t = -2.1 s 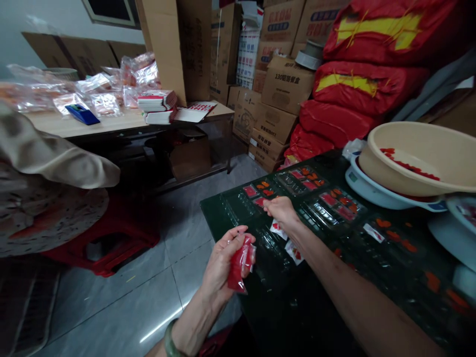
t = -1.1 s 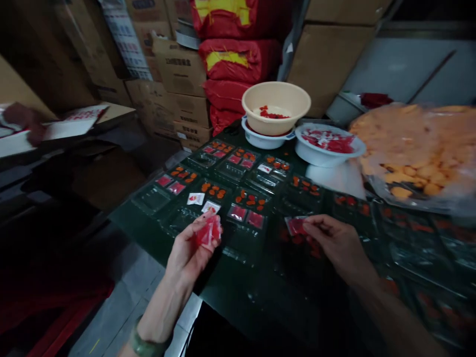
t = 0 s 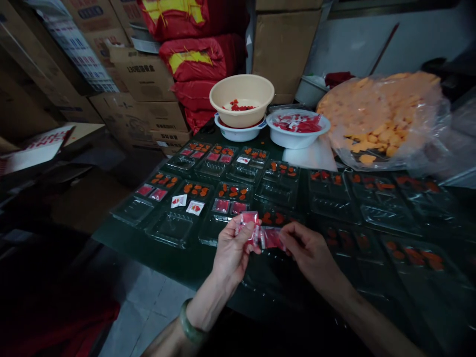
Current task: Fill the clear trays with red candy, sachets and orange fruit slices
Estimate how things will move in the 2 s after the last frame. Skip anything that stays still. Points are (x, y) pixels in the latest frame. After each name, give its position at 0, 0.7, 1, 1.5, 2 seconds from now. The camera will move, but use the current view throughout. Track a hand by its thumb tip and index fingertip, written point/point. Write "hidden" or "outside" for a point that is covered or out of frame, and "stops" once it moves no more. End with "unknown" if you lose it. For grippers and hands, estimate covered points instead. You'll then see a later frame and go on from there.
bunch of red sachets: (249, 227) (270, 245) (276, 259) (310, 270) (357, 302)
red sachet: (271, 238) (286, 244) (292, 247) stops
red sachet: hidden hidden (338, 264) (347, 265) (362, 268)
left hand: (255, 223)/(252, 217) (277, 241)/(274, 237) (294, 252)/(289, 249) (324, 264)/(314, 241) (362, 271)/(353, 282)
right hand: (280, 234)/(282, 245) (293, 242)/(294, 247) (347, 261)/(344, 275) (361, 265)/(360, 270) (371, 288)/(361, 297)

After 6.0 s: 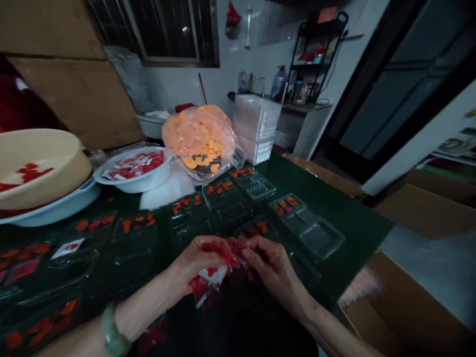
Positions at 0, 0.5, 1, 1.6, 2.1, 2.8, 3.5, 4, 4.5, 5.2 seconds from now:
bunch of red sachets: (211, 273) (206, 275) (246, 285) (249, 276) (272, 284) (250, 263) (246, 258) (235, 253) (220, 248) (209, 250)
red sachet: (239, 248) (289, 235) (282, 241) (275, 248) stops
red sachet: hidden hidden (259, 258) (295, 220) stops
red sachet: hidden hidden hidden hidden (280, 257) (305, 214) stops
white sachet with red print: hidden hidden hidden hidden hidden hidden hidden (265, 187) (260, 183) (255, 179)
left hand: (229, 261)/(227, 252) (219, 260)/(213, 255) (263, 269)/(263, 257) (264, 261)/(262, 254) (281, 289)/(293, 289) (265, 249)/(260, 243) (259, 238)/(259, 236) (241, 227)/(247, 233) (216, 219)/(225, 234) (205, 218)/(217, 229)
right hand: (243, 245)/(243, 258) (296, 234)/(298, 234) (274, 258)/(270, 260) (303, 217)/(306, 220) (281, 255)/(282, 264) (308, 208)/(313, 208) (260, 247)/(254, 250) (271, 187)/(274, 190) unknown

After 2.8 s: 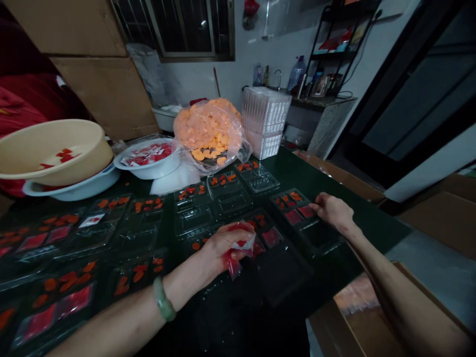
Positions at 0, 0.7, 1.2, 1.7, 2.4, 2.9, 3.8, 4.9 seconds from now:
bunch of red sachets: (239, 248) (237, 244) (228, 239) (214, 233) (205, 233) (192, 215) (182, 219) (161, 227)
white sachet with red print: hidden hidden (266, 181) (263, 177) (260, 173) stops
left hand: (254, 236)/(252, 231) (251, 227)/(251, 225) (236, 216)/(241, 222) (213, 207)/(221, 220) (204, 205)/(214, 216) (184, 197)/(191, 199) (182, 211)/(180, 206) (162, 221)/(157, 213)
right hand: (309, 204)/(314, 206) (249, 233)/(244, 237) (271, 180)/(273, 184) unknown

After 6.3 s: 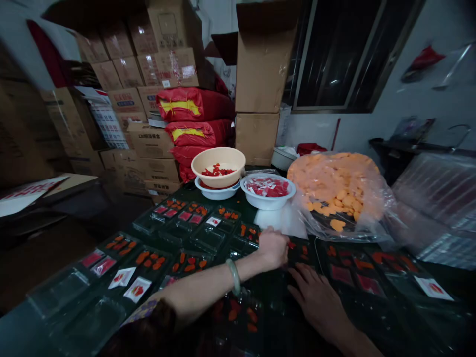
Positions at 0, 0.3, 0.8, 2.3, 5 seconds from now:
white sachet with red print: (433, 289) (433, 289) (433, 289) (444, 286) (405, 288)
white sachet with red print: hidden hidden hidden outside (429, 290)
left hand: (284, 245)/(283, 245) (260, 188)/(256, 185) (263, 180)/(260, 179) (431, 295)/(443, 296) (274, 170)/(277, 172)
right hand: (292, 285)/(289, 270) (298, 292)/(294, 275) (303, 291)/(294, 274) outside (406, 265)/(409, 267)

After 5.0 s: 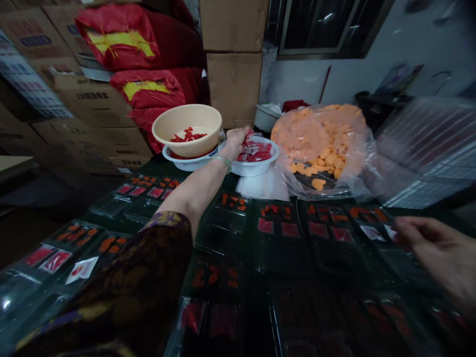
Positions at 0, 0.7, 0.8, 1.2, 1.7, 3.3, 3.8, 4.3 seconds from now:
small bunch of red sachets: hidden (205, 220) (191, 223) (157, 239) (169, 260) hidden hidden hidden
red sachet: hidden (216, 217) (218, 207) (234, 221) hidden (232, 219) stops
white sachet with red print: hidden hidden hidden hidden hidden hidden (238, 144) (203, 196)
left hand: (254, 130)/(258, 132) (219, 204)/(219, 215) (202, 202)/(204, 208) (168, 222)/(170, 218) (177, 238)/(180, 240) (252, 152)/(248, 151) (241, 139)/(239, 144) (201, 190)/(199, 193)
right hand: (384, 219)/(385, 219) (218, 212)/(229, 209) (222, 204)/(228, 206) (239, 214)/(238, 219) (181, 236)/(191, 246) (283, 226)/(284, 234) (294, 239)/(294, 245) (281, 259)/(280, 261)

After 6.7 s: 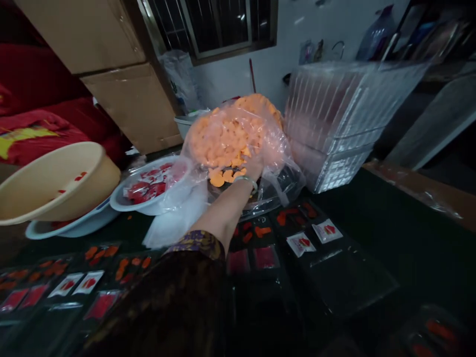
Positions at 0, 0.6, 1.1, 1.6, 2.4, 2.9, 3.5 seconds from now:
handful of orange fruit slices: hidden (243, 171) (172, 219) hidden hidden hidden hidden

